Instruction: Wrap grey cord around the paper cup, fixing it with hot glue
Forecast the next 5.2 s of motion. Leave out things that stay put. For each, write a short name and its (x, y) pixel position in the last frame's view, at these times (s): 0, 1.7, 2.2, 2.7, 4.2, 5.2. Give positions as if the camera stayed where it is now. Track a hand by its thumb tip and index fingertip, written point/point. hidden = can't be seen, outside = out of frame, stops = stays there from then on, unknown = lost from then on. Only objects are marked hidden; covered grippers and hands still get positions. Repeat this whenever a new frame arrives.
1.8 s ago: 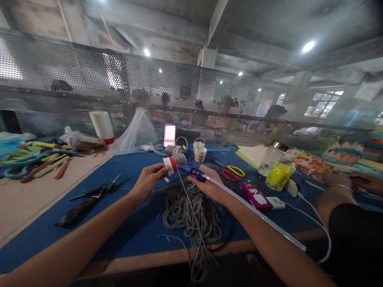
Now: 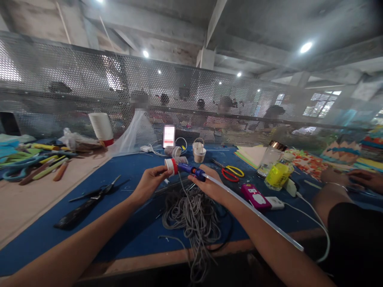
cord-wrapped paper cup with red band: (175, 166) (171, 164) (173, 164) (176, 165) (184, 176) (186, 179)
blue hot glue gun: (193, 171) hidden (226, 160) (222, 164) stops
left hand: (174, 171)/(177, 170) (168, 167)/(171, 165) (168, 166)/(171, 165) (171, 169)/(175, 167) (182, 179)/(186, 176) (182, 182)/(187, 180)

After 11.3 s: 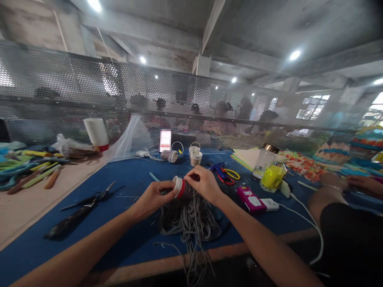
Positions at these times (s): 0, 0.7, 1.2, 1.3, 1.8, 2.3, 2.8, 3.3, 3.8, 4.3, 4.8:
cord-wrapped paper cup with red band: (182, 188) (180, 177) (178, 179) (177, 178) (174, 172) (173, 171) (171, 170) (170, 171) (168, 170) stops
blue hot glue gun: (217, 167) (217, 167) (217, 167) (217, 167) (216, 168) (220, 165) (229, 153) (202, 160) (189, 171) (188, 180) (188, 180)
left hand: (179, 190)/(184, 192) (175, 182)/(180, 177) (172, 179)/(174, 181) (171, 178)/(174, 181) (169, 176)/(173, 175) (168, 175)/(172, 174) (166, 173)/(169, 172) (165, 173)/(167, 171) stops
right hand: (186, 177)/(187, 179) (189, 171)/(186, 170) (186, 180)/(183, 167) (189, 175)/(187, 164) (218, 174)/(222, 168) (221, 169)/(224, 166) (222, 156)/(223, 157) (197, 166)/(195, 167) (184, 180)/(183, 182) (183, 186)/(185, 188) (183, 187)/(189, 189)

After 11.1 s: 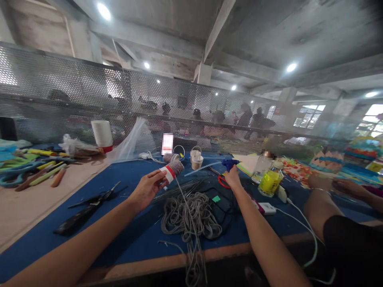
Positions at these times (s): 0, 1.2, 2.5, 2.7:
cord-wrapped paper cup with red band: (172, 171) (169, 167) (183, 185) (183, 185)
blue hot glue gun: (230, 163) (221, 172) stops
left hand: (167, 173)/(166, 171) (167, 172)/(168, 169) (178, 183)/(181, 184) (178, 184)/(181, 184)
right hand: (227, 171)/(233, 164) (178, 189)/(178, 187) (188, 173)/(187, 174) (189, 172)/(187, 174)

